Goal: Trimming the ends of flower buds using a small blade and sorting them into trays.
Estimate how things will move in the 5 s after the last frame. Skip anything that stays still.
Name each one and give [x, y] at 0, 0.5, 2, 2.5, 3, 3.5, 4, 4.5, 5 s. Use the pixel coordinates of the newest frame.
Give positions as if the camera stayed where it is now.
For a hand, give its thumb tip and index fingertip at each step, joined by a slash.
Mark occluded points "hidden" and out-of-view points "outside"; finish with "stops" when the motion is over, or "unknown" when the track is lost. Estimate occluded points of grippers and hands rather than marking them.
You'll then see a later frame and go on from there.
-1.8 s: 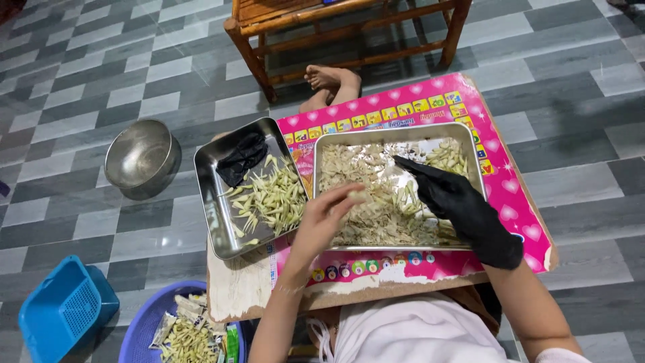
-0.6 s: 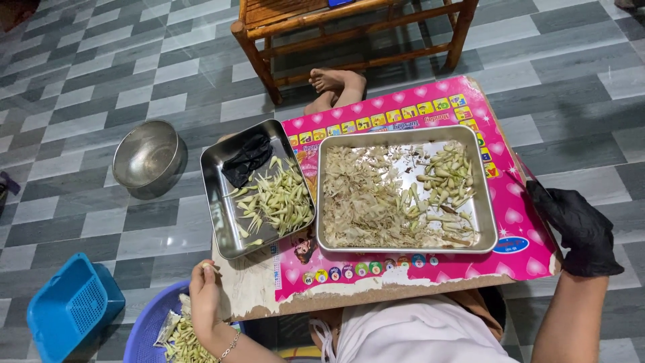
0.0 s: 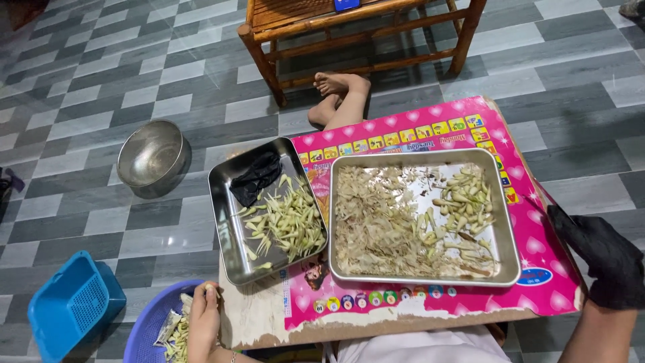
small knife with orange handle: [552, 205] [551, 208] [390, 227] [388, 219] [389, 222] [401, 216] [409, 204] [401, 224] [402, 226]
pale green flower bud: [216, 289] [212, 286] [383, 214] [384, 223] [381, 216] [385, 216] [380, 212] [381, 217] [386, 225]
left hand: [210, 289]/[218, 289] [205, 288]/[212, 287] [379, 223]/[387, 206] [381, 224]/[393, 213] [382, 225]/[390, 212] [379, 214]/[389, 214] [375, 212]/[387, 201] [380, 215]/[382, 192] [385, 226]/[381, 195]
right hand: [553, 214]/[552, 230] [559, 225]/[555, 238] [406, 248]/[399, 209] [411, 245]/[397, 215] [408, 246]/[397, 216] [422, 229]/[402, 216] [425, 226]/[408, 205] [408, 242]/[392, 212] [409, 244]/[395, 221]

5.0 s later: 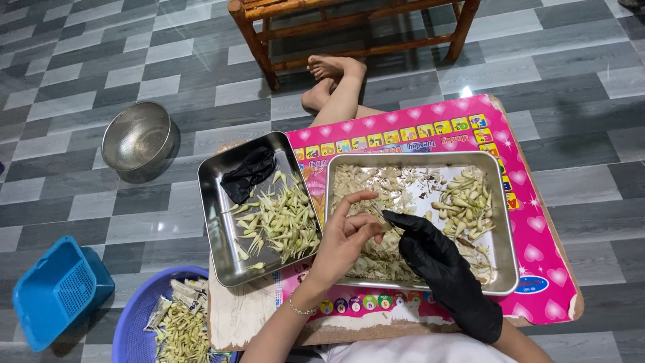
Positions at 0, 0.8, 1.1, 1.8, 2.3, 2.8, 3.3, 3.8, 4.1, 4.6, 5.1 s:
small knife with orange handle: [397, 228] [378, 227] [379, 230] [380, 233] [374, 231] [374, 232] [377, 232] [377, 233] [382, 229] [388, 229] [384, 237]
pale green flower bud: [381, 227] [372, 234] [373, 235] [372, 237] [374, 240] [374, 242] [373, 237] stops
left hand: [379, 229]/[376, 195] [374, 240]/[378, 224] [371, 241]/[375, 236] [374, 239]/[374, 236] [373, 243]/[373, 236] [376, 245]/[375, 242] [371, 244]/[378, 240] [377, 245]/[381, 239] [382, 241]/[382, 232] [381, 241]/[380, 233] [373, 241]/[374, 234]
right hand: [404, 247]/[390, 222] [400, 256]/[394, 233] [400, 254]/[387, 231] [398, 258]/[385, 230] [400, 261]/[394, 235] [399, 260]/[392, 237] [399, 258]/[383, 230] [402, 259]/[398, 237] [402, 250]/[390, 231] [408, 248]/[391, 228] [399, 262]/[382, 229]

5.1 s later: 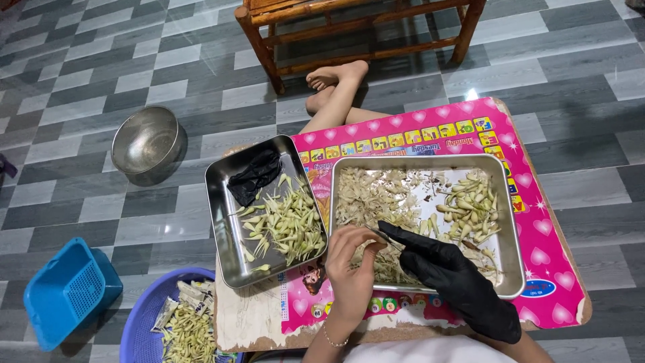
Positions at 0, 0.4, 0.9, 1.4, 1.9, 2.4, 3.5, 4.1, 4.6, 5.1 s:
right hand: [406, 266]/[389, 233] [413, 252]/[396, 227] [403, 260]/[386, 235] [404, 258]/[391, 234] [413, 255]/[401, 238] [413, 249]/[393, 228] [407, 260]/[400, 241] [408, 259]/[398, 243] [415, 258]/[404, 250] unknown

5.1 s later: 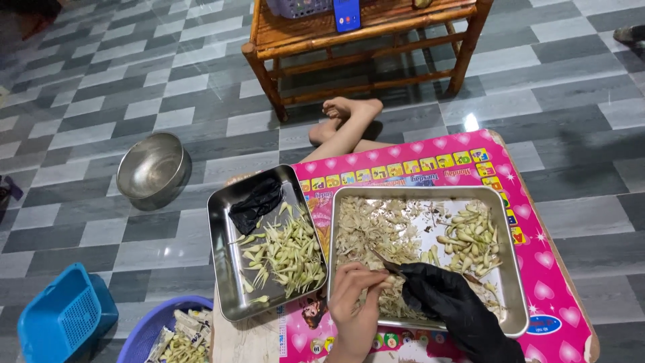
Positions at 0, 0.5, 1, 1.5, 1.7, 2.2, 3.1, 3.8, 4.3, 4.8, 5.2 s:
small knife with orange handle: [393, 273] [397, 275] [396, 269] [399, 266] [407, 269] [418, 245] [415, 232] [403, 254] [396, 256] [392, 247] [415, 223]
pale green flower bud: [389, 279] [391, 282] [392, 280] [390, 273] [400, 273] [375, 230] [389, 231] [395, 243] [393, 246] [390, 254] [308, 223]
left hand: [388, 281]/[388, 277] [391, 284]/[388, 278] [392, 282]/[388, 278] [391, 277]/[388, 268] [397, 278]/[396, 261] [371, 234]/[369, 218] [390, 237]/[390, 224] [399, 257]/[403, 243] [397, 266]/[406, 251] [388, 261]/[398, 252] [310, 233]/[313, 217]

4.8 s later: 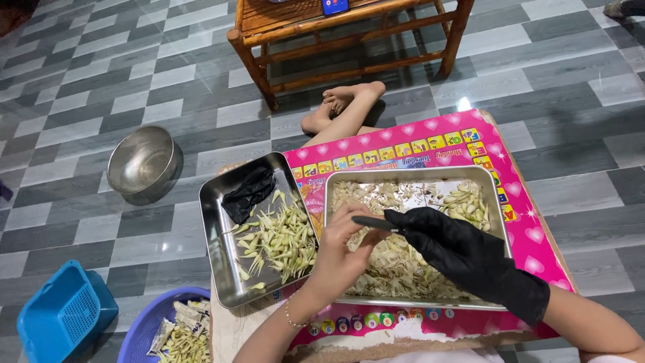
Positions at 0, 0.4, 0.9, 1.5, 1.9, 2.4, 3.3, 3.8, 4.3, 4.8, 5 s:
small knife with orange handle: [385, 225] [409, 201] [427, 195] [441, 189] [449, 186] [452, 194] [398, 220] [379, 218] [419, 211] [433, 249] [433, 225]
pale green flower bud: [383, 231] [303, 206] hidden hidden hidden hidden hidden hidden hidden hidden hidden
pale green flower bud: hidden hidden hidden hidden [442, 205] [351, 180] [385, 224] [384, 227] hidden hidden hidden
left hand: [382, 238]/[391, 229] [305, 215]/[308, 200] [294, 207]/[288, 191] [431, 220]/[439, 212] [436, 208]/[434, 213] [344, 191]/[332, 197] [380, 228]/[386, 223] [388, 229]/[392, 223] [367, 243]/[378, 228] [345, 170]/[346, 169] [353, 154]/[352, 154]
right hand: [418, 243]/[402, 223] [438, 223]/[416, 202] [457, 219]/[439, 193] [468, 212]/[449, 188] [482, 213]/[468, 198] [471, 212]/[447, 193] [417, 232]/[389, 216] [415, 237]/[398, 214] [452, 227]/[426, 202] [457, 253]/[428, 237] [458, 238]/[448, 217]

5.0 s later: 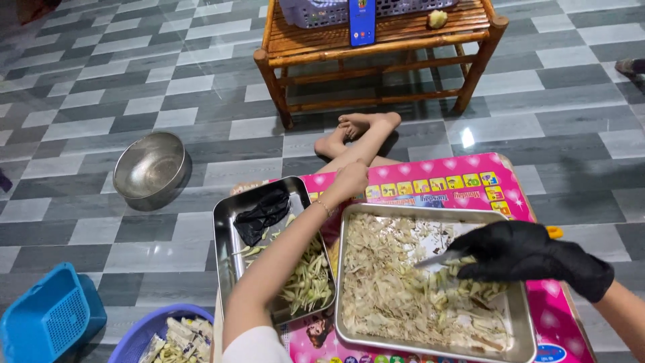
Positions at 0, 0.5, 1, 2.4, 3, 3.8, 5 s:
small knife with orange handle: [441, 259] [479, 90] outside [412, 8] outside hidden hidden
left hand: [363, 176]/[362, 177] [377, 138]/[363, 124] [363, 169]/[358, 159] [357, 147]/[358, 152] [357, 149]/[358, 153] [363, 152]/[362, 155] [364, 150]/[361, 155]
right hand: [467, 276]/[457, 252] [458, 104]/[462, 84] [389, 35]/[433, 6] [374, 38]/[404, 13] [384, 12]/outside outside [375, 24]/outside

